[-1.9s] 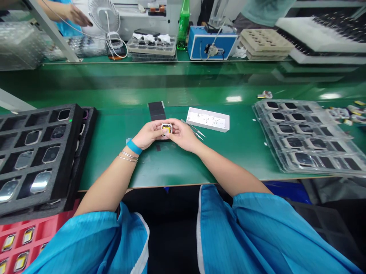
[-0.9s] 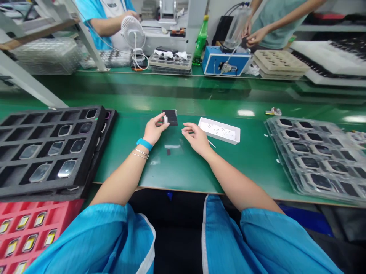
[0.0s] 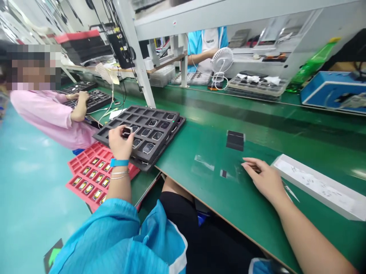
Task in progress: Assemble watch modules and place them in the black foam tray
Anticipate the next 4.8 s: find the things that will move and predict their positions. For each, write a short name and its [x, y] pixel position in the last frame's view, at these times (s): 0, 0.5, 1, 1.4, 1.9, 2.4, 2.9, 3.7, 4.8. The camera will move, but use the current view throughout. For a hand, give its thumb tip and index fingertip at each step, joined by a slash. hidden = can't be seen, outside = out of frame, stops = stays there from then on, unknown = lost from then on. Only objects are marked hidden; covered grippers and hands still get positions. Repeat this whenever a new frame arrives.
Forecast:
watch module with yellow battery: outside outside outside outside outside outside [262, 159] [253, 157] [253, 156]
left hand: [136, 133]/[129, 127] [176, 142]/[170, 130] [243, 162]/[243, 151] [240, 166]/[240, 153] [238, 165]/[239, 153] [252, 161]/[251, 146] [253, 163]/[249, 144] [251, 170]/[250, 152] [248, 160]/[246, 148]
right hand: [242, 164]/[241, 161] [242, 164]/[239, 160] outside outside outside outside [249, 159]/[253, 153] [251, 163]/[248, 163] [312, 163]/[301, 157]

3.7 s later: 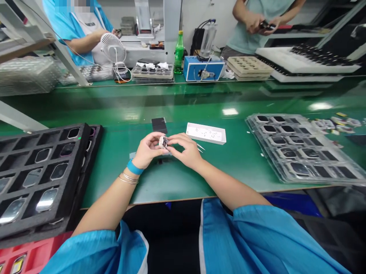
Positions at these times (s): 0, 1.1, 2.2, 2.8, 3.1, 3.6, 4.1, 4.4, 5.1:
watch module with yellow battery: [163, 142] [163, 142] [164, 143] [162, 142] [160, 140] [166, 146] [171, 151] [169, 151] [154, 146]
left hand: [169, 152]/[164, 136] [164, 146]/[161, 134] [168, 150]/[164, 137] [164, 146]/[161, 135] [161, 144]/[159, 133] [166, 147]/[165, 137] [170, 153]/[173, 144] [173, 151]/[175, 145] [158, 142]/[159, 140]
right hand: [168, 146]/[166, 146] [199, 124]/[194, 123] [171, 142]/[168, 145] [180, 141]/[173, 131] [165, 153]/[165, 150] [175, 148]/[174, 142] [173, 142]/[172, 141] [171, 142]/[170, 141] [162, 159]/[162, 159]

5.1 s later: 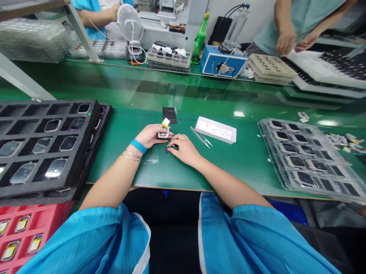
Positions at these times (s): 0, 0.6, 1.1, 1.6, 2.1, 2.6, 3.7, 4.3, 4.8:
watch module with yellow battery: [164, 133] [164, 134] [166, 135] [171, 140] [170, 140] [170, 139] [171, 136] [175, 136] [164, 126]
small black adhesive pad: [167, 151] [167, 151] [175, 136] [174, 140] hidden hidden hidden hidden hidden
left hand: [168, 130]/[169, 128] [167, 131]/[169, 130] [169, 132]/[170, 131] [175, 137]/[175, 137] [176, 137]/[174, 136] [175, 136]/[175, 134] [174, 132]/[177, 130] [182, 137]/[181, 133] [167, 125]/[167, 118]
right hand: [169, 148]/[168, 148] [167, 147]/[167, 149] [177, 136]/[177, 139] [175, 140]/[177, 140] [174, 140]/[177, 140] [174, 139]/[176, 134] [174, 137]/[170, 139] [173, 141]/[172, 127] [170, 143]/[173, 125]

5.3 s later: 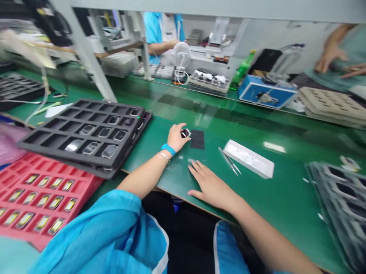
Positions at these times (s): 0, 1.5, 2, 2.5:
clear film sheet with black adhesive pads: [197, 140] hidden [186, 155] [179, 165]

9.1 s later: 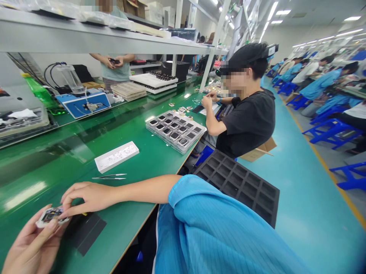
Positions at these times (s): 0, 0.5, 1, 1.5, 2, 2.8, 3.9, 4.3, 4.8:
right hand: [63, 217]/[69, 216] [60, 208]/[71, 206] [113, 162]/[111, 166] [85, 180]/[84, 183] [79, 209]/[79, 210] [72, 200]/[70, 200] [71, 206]/[74, 207] [69, 208]/[70, 204] [70, 212]/[70, 196]

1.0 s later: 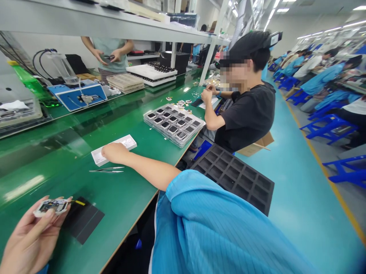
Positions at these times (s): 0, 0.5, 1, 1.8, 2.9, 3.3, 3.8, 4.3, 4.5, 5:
watch module with yellow battery: [53, 207] [53, 208] [53, 208] [51, 211] [55, 207] [54, 208] [52, 208] [73, 210] [71, 212] [54, 209]
left hand: [58, 209]/[49, 197] [60, 210]/[50, 196] [60, 210]/[50, 199] [50, 212]/[45, 201] [56, 211]/[50, 201] [53, 212]/[48, 202] [52, 209]/[49, 200] [73, 210]/[76, 198] [75, 205]/[76, 200] [53, 205]/[51, 200]
right hand: [110, 155]/[108, 159] [81, 173]/[80, 175] [76, 201]/[76, 202] [68, 192]/[66, 192] [68, 198]/[71, 199] [65, 200]/[66, 196] [66, 203]/[67, 188] [70, 201]/[55, 202] [68, 200]/[54, 199] [85, 196]/[83, 199]

